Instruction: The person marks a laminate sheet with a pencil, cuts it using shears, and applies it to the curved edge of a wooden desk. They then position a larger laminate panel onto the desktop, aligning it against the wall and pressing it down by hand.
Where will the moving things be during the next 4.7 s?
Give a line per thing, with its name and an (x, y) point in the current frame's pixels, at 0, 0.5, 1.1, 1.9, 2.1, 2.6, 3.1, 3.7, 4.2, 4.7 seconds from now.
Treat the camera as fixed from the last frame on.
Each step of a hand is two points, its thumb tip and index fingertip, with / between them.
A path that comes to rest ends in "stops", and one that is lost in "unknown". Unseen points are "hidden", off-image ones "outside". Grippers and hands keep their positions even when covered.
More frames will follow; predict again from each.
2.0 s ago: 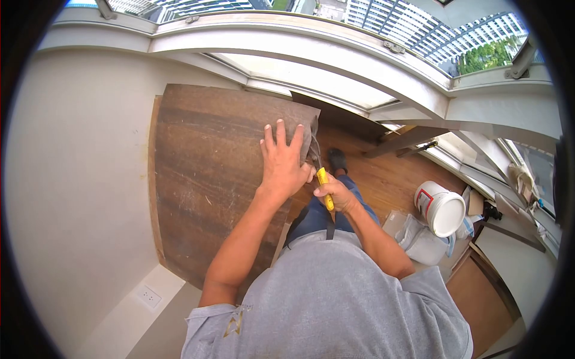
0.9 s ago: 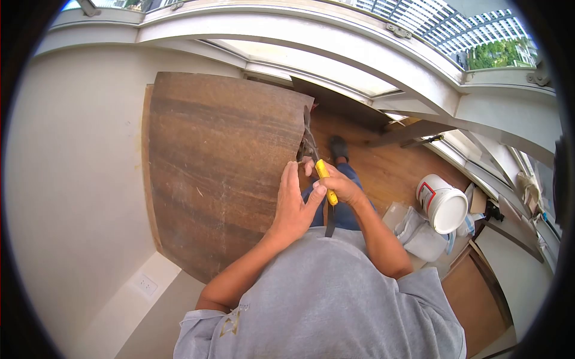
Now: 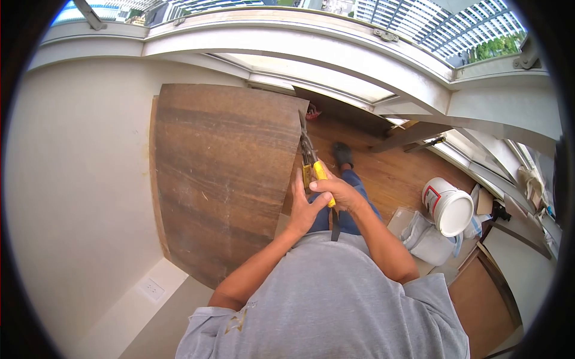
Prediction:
yellow-handled tin snips: (314, 162) (310, 158) (309, 160) (312, 167) (314, 167) (315, 166) (315, 165) (321, 165) (328, 167) (326, 177)
dark wood-grain laminate sheet: (225, 175) (236, 174) (233, 175) (235, 177) (235, 179) (234, 179) (234, 180) (235, 182) (237, 186) (236, 191)
left hand: (329, 193)/(302, 166) (288, 89)/(287, 81) (289, 107)/(287, 102) (291, 113)/(289, 108) (293, 117)/(289, 113) (294, 118)/(291, 114) (290, 116)/(290, 113) (293, 120)/(293, 119) (296, 126)/(296, 124) (296, 132)/(300, 131)
right hand: (316, 180)/(310, 156) (305, 183)/(302, 165) (304, 184)/(306, 166) (308, 186)/(310, 177) (309, 189)/(310, 181) (309, 181)/(315, 179) (309, 181)/(316, 179) (317, 183)/(319, 176) (330, 192)/(326, 183) (331, 194)/(321, 179)

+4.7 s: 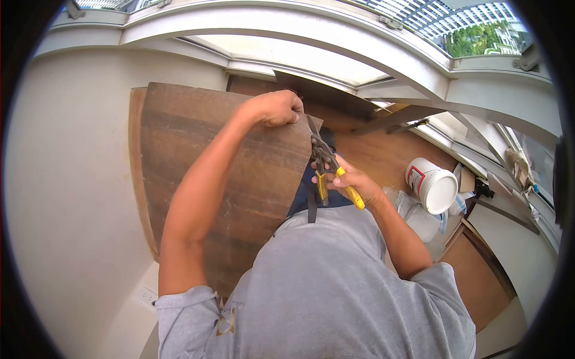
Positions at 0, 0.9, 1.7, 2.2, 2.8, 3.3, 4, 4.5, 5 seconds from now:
dark wood-grain laminate sheet: (229, 184) (220, 181) (214, 179) (215, 172) stops
left hand: (293, 117)/(296, 116) (282, 107)/(280, 110) (281, 107)/(282, 111) (270, 86)/(279, 84) (187, 71)/(193, 62) (120, 142)/(118, 133) (228, 151)/(215, 140) stops
right hand: (336, 179)/(323, 164) (326, 173)/(318, 152) (328, 172)/(323, 160) (324, 168)/(320, 153) (323, 169)/(319, 153) (326, 170)/(319, 154) (321, 168)/(317, 152) (324, 170)/(322, 161) (316, 167)/(317, 164)

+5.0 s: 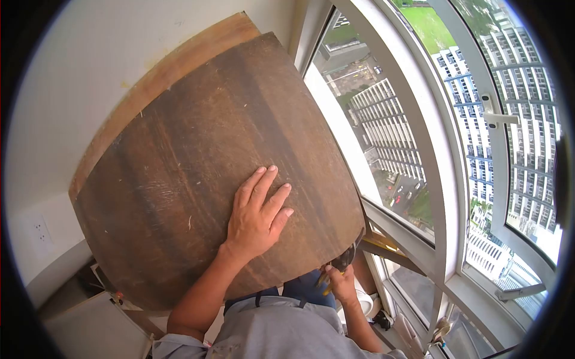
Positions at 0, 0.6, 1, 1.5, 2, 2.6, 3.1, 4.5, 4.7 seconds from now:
dark wood-grain laminate sheet: (216, 172) (216, 172) (228, 207) (224, 202) (216, 196) (210, 189) (206, 187) (206, 194) (195, 195)
left hand: (288, 207)/(287, 183) (370, 230)/(374, 218) (365, 225)/(359, 219) (364, 220)/(356, 215) (364, 222)/(356, 219) (361, 221)/(354, 218) (361, 219)/(353, 215) (367, 214)/(361, 208) (392, 213)/(392, 197)
right hand: (327, 264)/(326, 260) (333, 263)/(336, 252) (337, 264)/(339, 255) (334, 267)/(332, 262) (341, 273)/(339, 261) (341, 271)/(339, 245) (344, 268)/(345, 247) (341, 271)/(340, 260) (344, 267)/(338, 259)

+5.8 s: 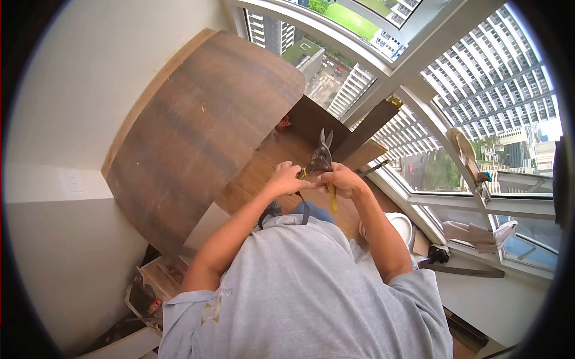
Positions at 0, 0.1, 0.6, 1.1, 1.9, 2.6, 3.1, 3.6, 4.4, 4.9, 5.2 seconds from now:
yellow-handled tin snips: (323, 164) (323, 169) (334, 205) (261, 226) (218, 243) (208, 248) (204, 246) (200, 248) (196, 251) stops
dark wood-grain laminate sheet: (198, 136) (198, 136) (198, 136) (198, 136) (196, 145) (193, 157) (189, 161) (185, 163) (180, 168) (176, 171) (175, 175)
left hand: (307, 181)/(297, 168) (310, 183)/(305, 174) (315, 203)/(313, 202) (255, 228)/(247, 221) (164, 253)/(171, 250) (160, 261)/(165, 259) (165, 259)/(169, 258) (167, 258)/(171, 257) (169, 255)/(173, 256) (168, 255)/(173, 254) (175, 259)/(187, 253)
right hand: (318, 172)/(314, 168) (320, 180)/(316, 175) (330, 237)/(312, 208) (272, 244)/(264, 238) (235, 256)/(228, 250) (225, 257)/(217, 250) (216, 256)/(210, 244) (210, 257)/(205, 244) (205, 258)/(204, 251) (206, 261)/(209, 255) (207, 258)/(212, 255)

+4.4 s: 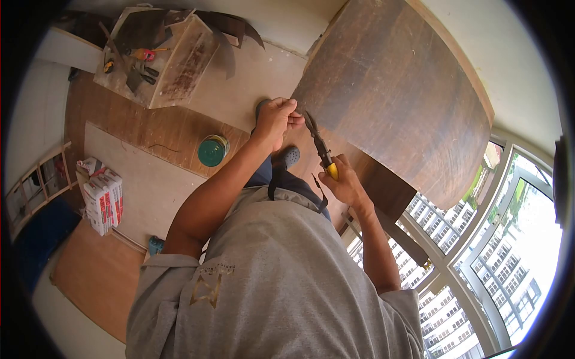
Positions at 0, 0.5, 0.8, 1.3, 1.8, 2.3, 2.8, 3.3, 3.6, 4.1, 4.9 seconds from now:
yellow-handled tin snips: (323, 151) (317, 147) (326, 154) (318, 158) (335, 153) (331, 152) (328, 151) (331, 150) (334, 143) (329, 148) (325, 144)
left hand: (295, 98)/(295, 105) (294, 96)/(297, 103) (299, 117)/(300, 122) (328, 162)/(322, 157) (297, 119)/(294, 118) (297, 97)/(297, 103) (293, 95)/(297, 103) stops
right hand: (322, 171)/(326, 162) (323, 179)/(320, 168) (341, 191)/(327, 178) (324, 201)/(312, 185) (339, 190)/(333, 173) (339, 185)/(332, 170) (340, 186)/(331, 172) (343, 186)/(334, 175) (344, 178)/(337, 167) (339, 182)/(331, 171) (331, 172)/(331, 167)

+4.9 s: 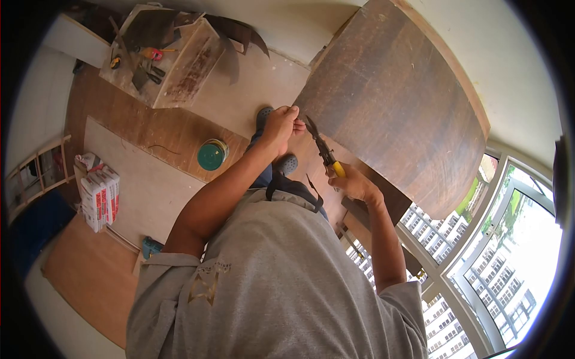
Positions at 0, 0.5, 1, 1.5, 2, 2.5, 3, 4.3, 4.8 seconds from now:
yellow-handled tin snips: (324, 152) (325, 152) (323, 151) (323, 149) (322, 150) (320, 149) (317, 148) (311, 143) (312, 147)
left hand: (296, 103)/(298, 111) (296, 103)/(298, 112) (296, 104)/(298, 112) (297, 105)/(300, 112) (297, 104)/(299, 112) (297, 105)/(300, 116) (296, 105)/(298, 116) (298, 112)/(300, 125) (299, 113)/(301, 122)
right hand: (330, 179)/(329, 174) (329, 176)/(337, 176) (328, 179)/(327, 176) (323, 175)/(329, 172) (324, 174)/(327, 171) (316, 171)/(321, 173) (315, 176)/(313, 171) (308, 172)/(307, 163) (314, 178)/(311, 169)

